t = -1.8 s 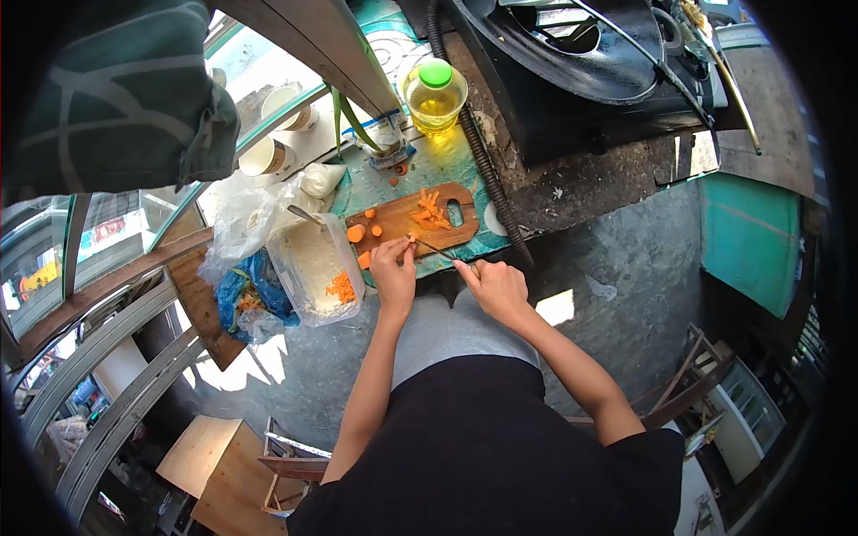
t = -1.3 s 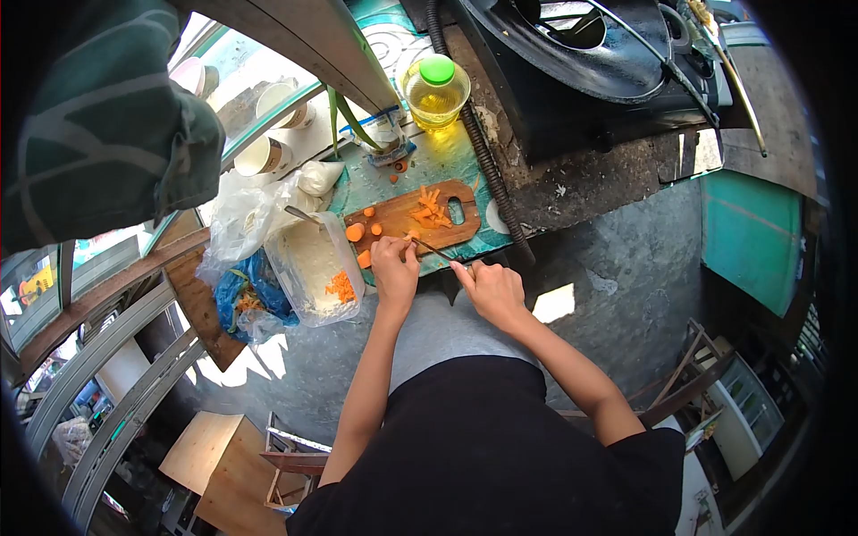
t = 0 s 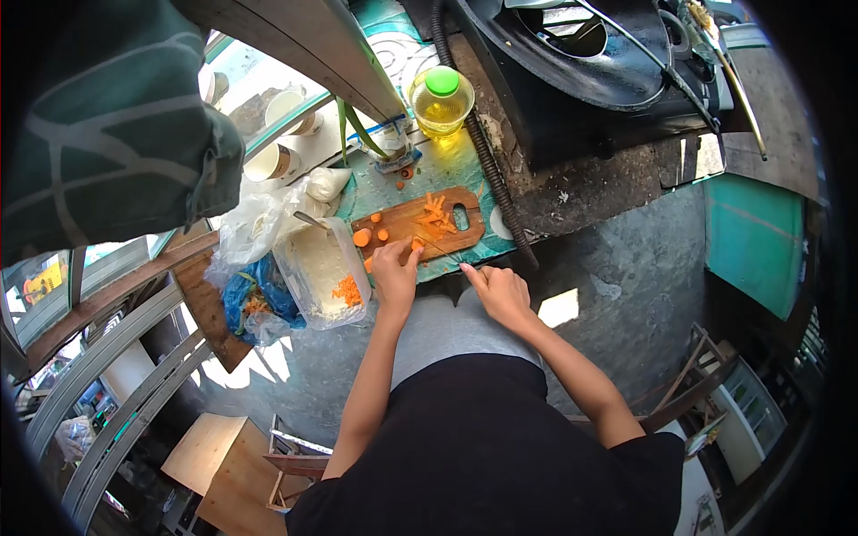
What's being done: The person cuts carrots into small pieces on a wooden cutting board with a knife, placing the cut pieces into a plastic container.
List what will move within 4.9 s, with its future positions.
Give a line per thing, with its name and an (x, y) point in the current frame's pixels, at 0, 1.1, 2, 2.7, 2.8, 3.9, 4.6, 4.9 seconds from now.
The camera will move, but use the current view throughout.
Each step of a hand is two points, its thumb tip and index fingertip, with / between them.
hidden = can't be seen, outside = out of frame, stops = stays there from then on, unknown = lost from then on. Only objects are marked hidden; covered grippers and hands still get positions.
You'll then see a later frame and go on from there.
short carrot chunk: (416, 245) (417, 243) (416, 247) (416, 245) (417, 245) (412, 247) (393, 248) (392, 244)
left hand: (418, 251)/(409, 241) (419, 248)/(414, 245) (417, 250)/(413, 245) (415, 248)/(414, 246) (415, 247)/(413, 246) (416, 254)/(407, 250) (398, 254)/(386, 248) (383, 255)/(373, 248)

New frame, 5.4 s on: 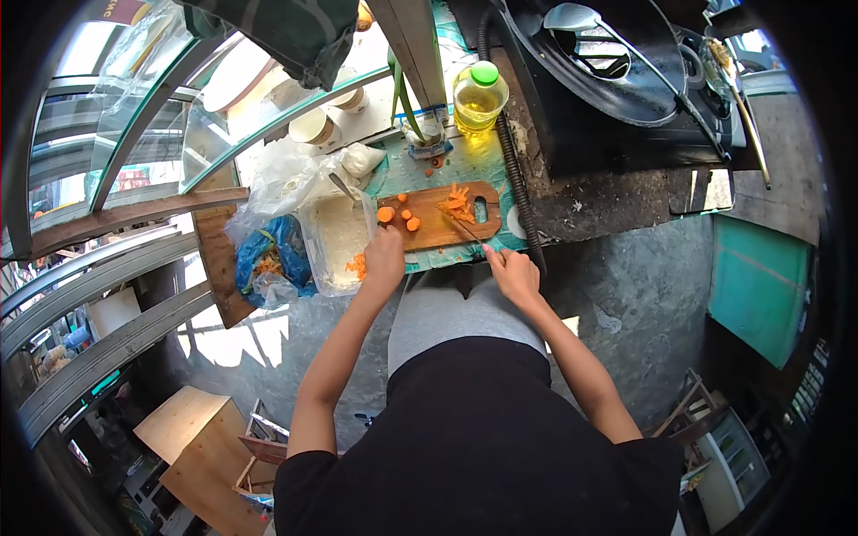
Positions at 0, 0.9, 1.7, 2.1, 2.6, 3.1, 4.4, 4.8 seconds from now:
left hand: (392, 246)/(391, 239) (445, 242)/(438, 218) (447, 236)/(444, 228) (447, 237)/(444, 224) stops
right hand: (485, 248)/(500, 268) (494, 251)/(505, 273) (484, 258)/(498, 278) stops

